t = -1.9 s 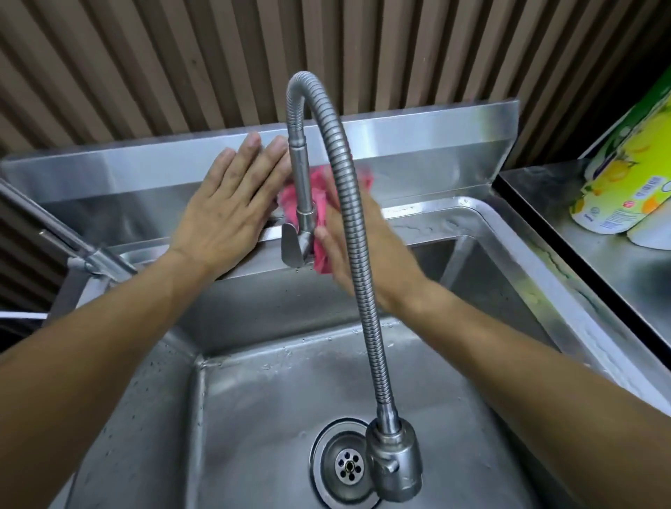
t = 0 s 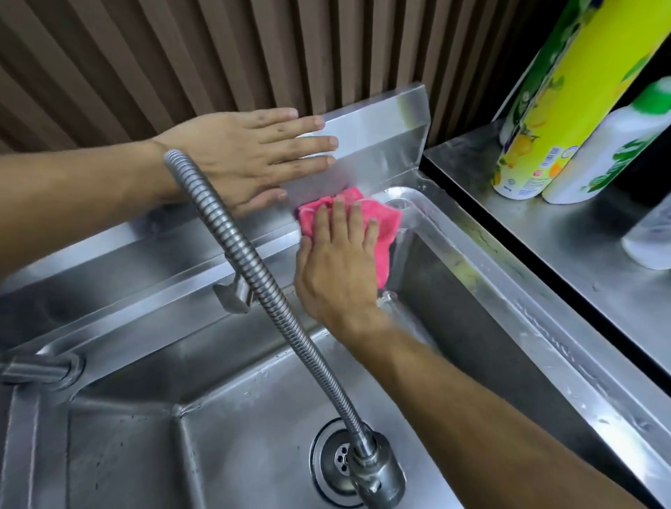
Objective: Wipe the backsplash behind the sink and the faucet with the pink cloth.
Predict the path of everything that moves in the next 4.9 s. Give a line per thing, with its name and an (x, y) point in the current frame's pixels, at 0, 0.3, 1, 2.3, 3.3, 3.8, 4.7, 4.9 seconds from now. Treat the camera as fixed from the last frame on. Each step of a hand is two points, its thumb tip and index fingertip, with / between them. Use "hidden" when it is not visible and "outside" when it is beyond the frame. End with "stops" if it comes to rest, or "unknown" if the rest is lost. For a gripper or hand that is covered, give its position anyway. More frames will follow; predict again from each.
pink cloth: (351, 226) (333, 218) (308, 233) (422, 187) (409, 183) (451, 205) (544, 322) (477, 244)
right hand: (302, 241)/(319, 212) (312, 240)/(317, 212) (277, 279)/(269, 251) (414, 208)/(421, 191) (399, 198)/(416, 176) (431, 225)/(451, 200) (516, 353)/(549, 310) (459, 267)/(482, 235)

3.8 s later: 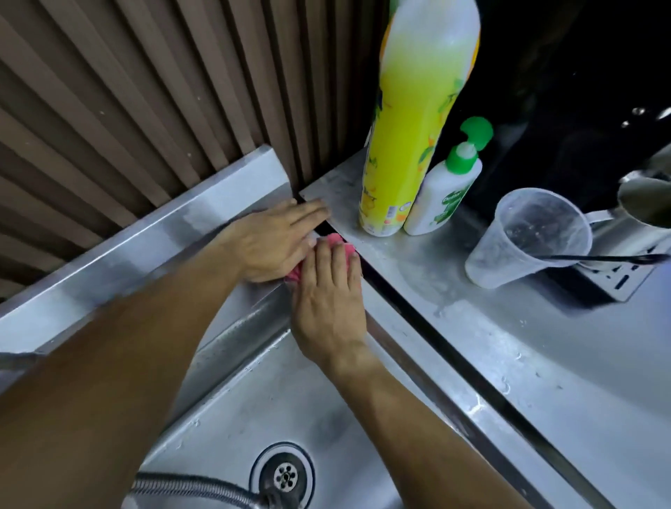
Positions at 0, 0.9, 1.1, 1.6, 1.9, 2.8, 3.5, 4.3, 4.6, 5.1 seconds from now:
pink cloth: (323, 254) (400, 359) (345, 293) (331, 287) (343, 297) (435, 398) (470, 442) outside outside outside
left hand: (310, 243)/(323, 212) (301, 258)/(316, 224) (303, 258)/(316, 224) (302, 258)/(317, 224) (303, 258)/(318, 226) (377, 339)/(395, 302) (431, 391)/(451, 352) (482, 446)/(500, 400) stops
right hand: (305, 279)/(324, 246) (380, 390)/(403, 347) (331, 319)/(351, 281) (323, 318)/(336, 277) (328, 322)/(343, 285) (411, 415)/(427, 366) (473, 472)/(478, 409) outside/(586, 488) outside outside

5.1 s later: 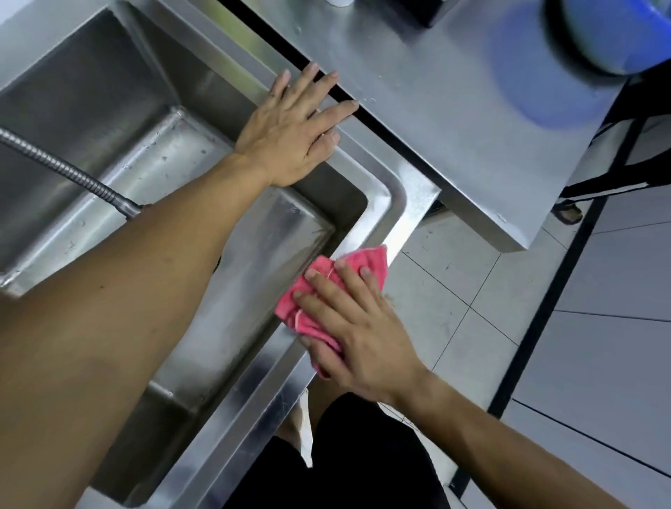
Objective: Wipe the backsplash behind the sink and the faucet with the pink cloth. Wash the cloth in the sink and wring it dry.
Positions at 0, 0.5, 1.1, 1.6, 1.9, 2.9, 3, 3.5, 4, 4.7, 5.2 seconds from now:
pink cloth: (330, 296) (368, 169) (176, 117) (131, 140) (160, 170) (209, 273) (221, 273) (220, 267) (215, 258) (218, 272) (201, 284)
left hand: (331, 130)/(348, 96) (323, 126)/(336, 90) outside outside outside (173, 252)/(193, 248) (177, 237)/(199, 239) (173, 234)/(194, 240) (172, 243)/(186, 241) (167, 256)/(194, 253) (139, 271)/(159, 300)
right hand: (307, 339)/(301, 292) (361, 181)/(348, 144) (149, 103)/(126, 98) (109, 132)/(85, 142) (143, 158)/(125, 163) (192, 248)/(191, 247) (184, 239)/(187, 246) (187, 229)/(193, 246) (174, 232)/(176, 245) (197, 237)/(196, 256) (227, 287)/(188, 277)

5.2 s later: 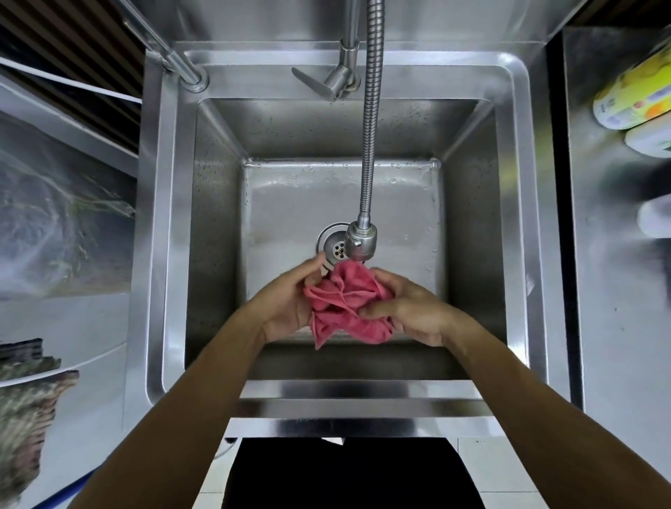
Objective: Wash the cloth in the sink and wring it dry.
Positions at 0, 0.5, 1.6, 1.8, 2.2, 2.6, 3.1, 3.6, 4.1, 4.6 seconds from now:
pink cloth: (349, 302) (340, 312) (325, 299) (325, 299) (341, 290) (328, 298) (350, 288) (338, 290) (345, 305) (352, 290)
metal faucet lever handle: (316, 84) (316, 84) (316, 84) (316, 84) (330, 81) stops
left hand: (329, 258)/(322, 288) (337, 337)/(353, 326) (325, 301)/(333, 277) (329, 107)/(333, 120) (340, 99)/(332, 78) (336, 265)/(351, 283) (334, 292)/(336, 284) (338, 314)/(343, 269) (361, 331)/(359, 322) (344, 282)/(344, 271)
right hand: (359, 320)/(344, 286) (371, 346)/(354, 284) (339, 311)/(342, 302) (337, 314)/(338, 297) (338, 321)/(339, 297) (345, 292)/(333, 264) (364, 302)/(364, 300) (350, 311)/(353, 308) (384, 291)/(378, 281) (366, 303)/(362, 301)

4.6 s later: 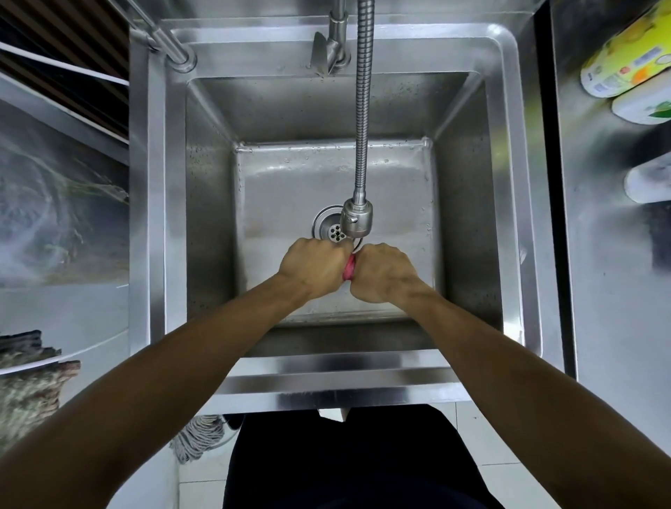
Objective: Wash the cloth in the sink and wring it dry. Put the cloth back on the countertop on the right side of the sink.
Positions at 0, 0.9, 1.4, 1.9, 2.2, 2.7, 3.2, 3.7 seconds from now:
pink cloth: (349, 268) (346, 271) (322, 296) (319, 313) (395, 326) outside (635, 367) (630, 373)
left hand: (341, 260)/(341, 250) (347, 298)/(334, 257) (320, 282)/(325, 264) (319, 328)/(313, 275) (402, 302)/(384, 273) outside (631, 397)/(632, 365) (637, 413)/(626, 374)
right hand: (364, 280)/(360, 279) (352, 288)/(348, 261) (340, 294)/(340, 278) (341, 273)/(349, 270) (503, 309)/(539, 269) outside (664, 428)/(652, 388) (651, 434)/(651, 402)

